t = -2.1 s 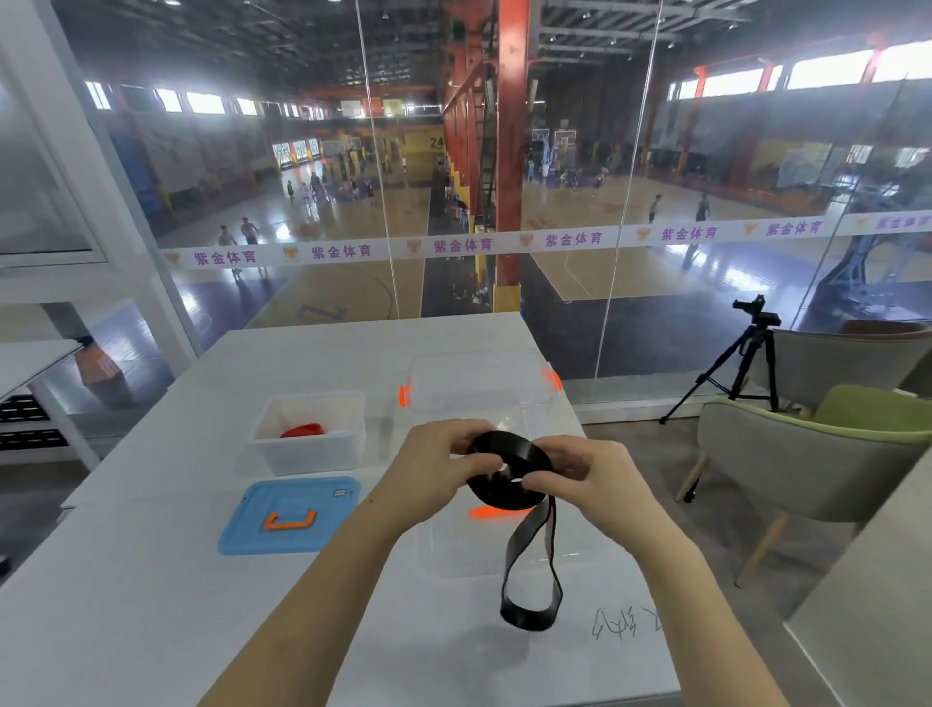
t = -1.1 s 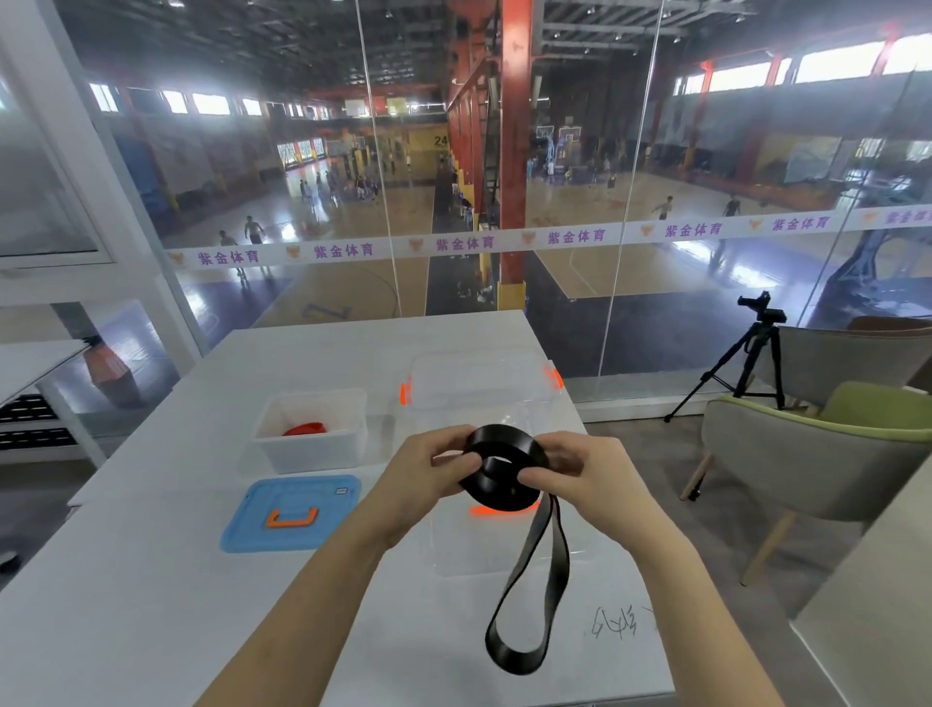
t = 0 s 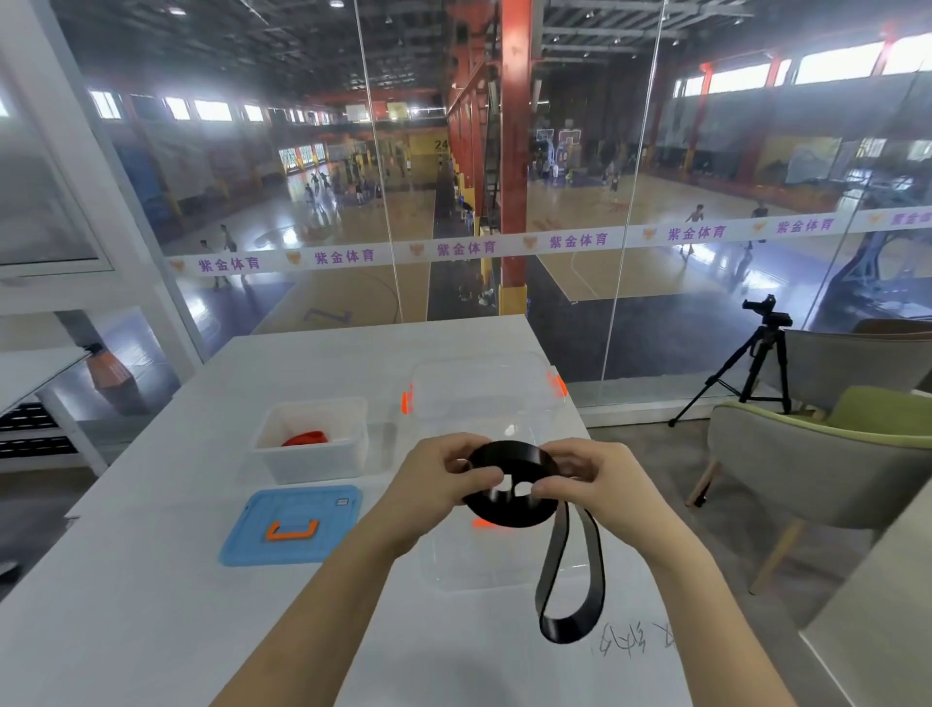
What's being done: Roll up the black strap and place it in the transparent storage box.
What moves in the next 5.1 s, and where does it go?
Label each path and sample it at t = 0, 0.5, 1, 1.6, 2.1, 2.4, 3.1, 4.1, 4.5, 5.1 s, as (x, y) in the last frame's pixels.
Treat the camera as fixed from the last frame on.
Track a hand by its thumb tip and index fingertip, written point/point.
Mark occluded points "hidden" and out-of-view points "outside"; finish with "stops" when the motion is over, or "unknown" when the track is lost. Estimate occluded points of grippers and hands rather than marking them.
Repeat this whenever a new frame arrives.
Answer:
black strap: (513, 485) (518, 495) (524, 492) (521, 477) (518, 469) (505, 484) (414, 406) (453, 375) (452, 379) (443, 419)
left hand: (496, 474)/(505, 458) (511, 479)/(523, 473) (511, 477)/(518, 442) (491, 461)/(504, 441) (487, 452)/(505, 445) (483, 474)/(490, 439) (390, 400)/(401, 391) (435, 371)/(442, 376) (435, 379)/(407, 368) (448, 403)/(410, 379)
right hand: (534, 491)/(529, 461) (534, 496)/(529, 471) (549, 491)/(543, 468) (553, 486)/(543, 463) (550, 473)/(543, 443) (526, 475)/(520, 447) (456, 406)/(454, 385) (467, 374)/(468, 366) (463, 376)/(465, 374) (455, 415)/(461, 417)

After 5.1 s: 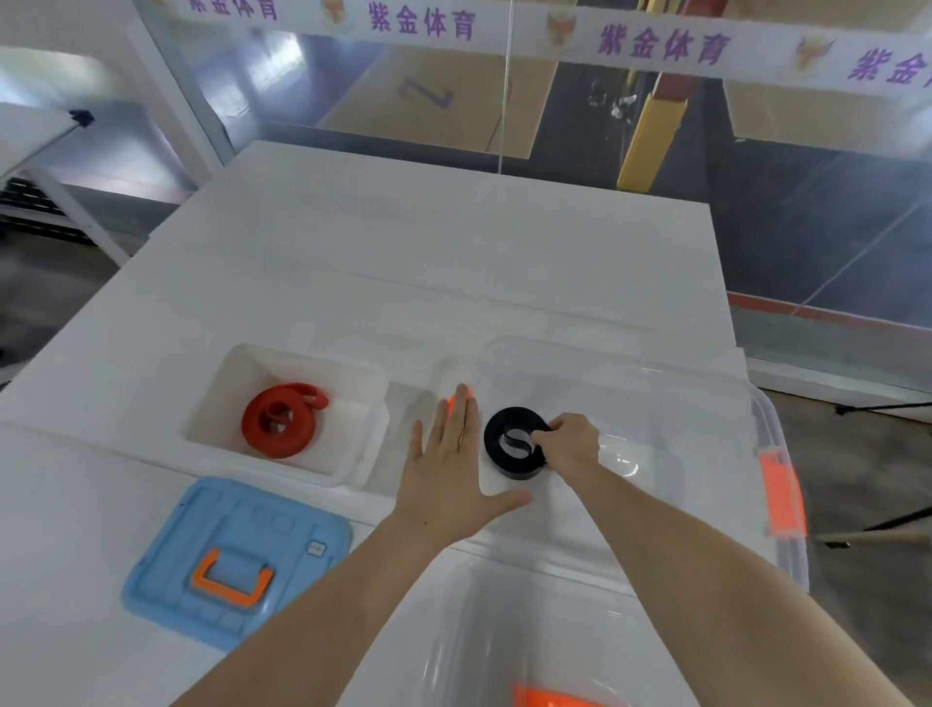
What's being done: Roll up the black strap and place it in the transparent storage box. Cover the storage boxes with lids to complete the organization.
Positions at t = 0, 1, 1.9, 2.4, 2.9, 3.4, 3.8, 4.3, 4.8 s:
transparent lid with orange handle: (553, 663) (553, 663) (572, 695) outside (621, 697) (613, 490) (609, 452) stops
left hand: (531, 491)/(466, 393) (508, 498)/(469, 419) outside/(434, 664) outside/(423, 704) outside/(419, 689) (510, 499)/(461, 446) (530, 478)/(479, 414) (555, 537)/(487, 428) (554, 538)/(483, 425)
right hand: (539, 442)/(547, 445) (574, 454)/(578, 439) outside outside outside (772, 580)/(793, 559) (723, 527)/(754, 494) (717, 538)/(749, 490) (715, 539)/(751, 489)

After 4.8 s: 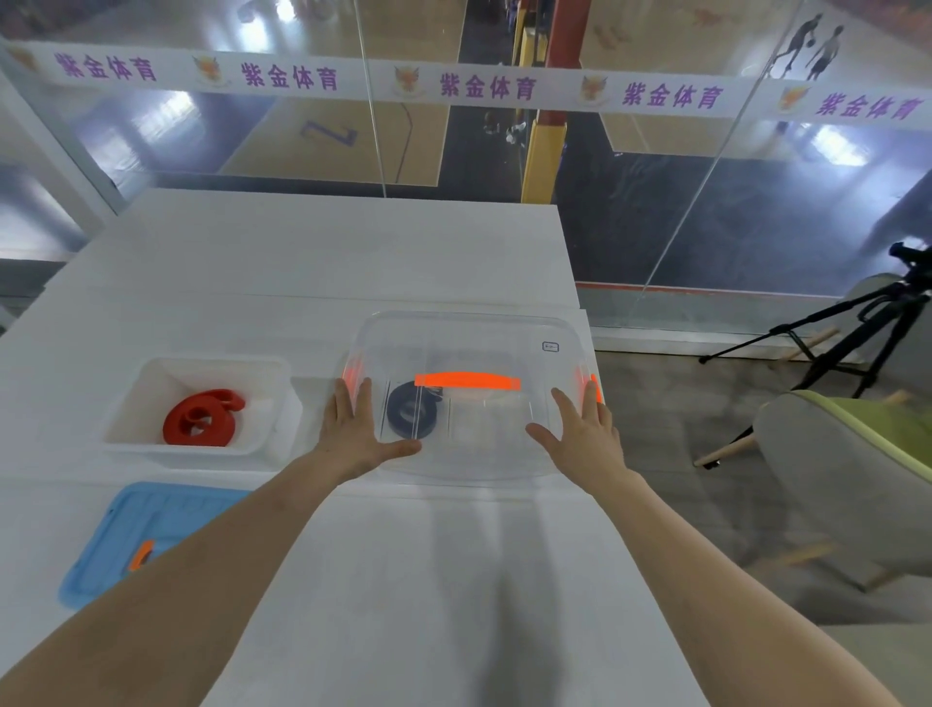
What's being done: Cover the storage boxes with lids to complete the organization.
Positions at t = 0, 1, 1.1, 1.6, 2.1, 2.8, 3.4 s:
blue lid with orange handle: (160, 545) (160, 545) (160, 545) (164, 551) (108, 511) (185, 403) (182, 404)
left hand: (420, 444)/(363, 378) (135, 562)/(129, 521) (108, 568)/(107, 528) (105, 568)/(97, 536) (20, 553)/(1, 504) (130, 424)/(117, 392) (134, 449)/(125, 409)
right hand: (530, 421)/(557, 388) (192, 555)/(216, 519) (166, 566)/(193, 529) (193, 579)/(235, 551) (148, 556)/(188, 522) (212, 431)/(243, 411) (202, 438)/(234, 414)

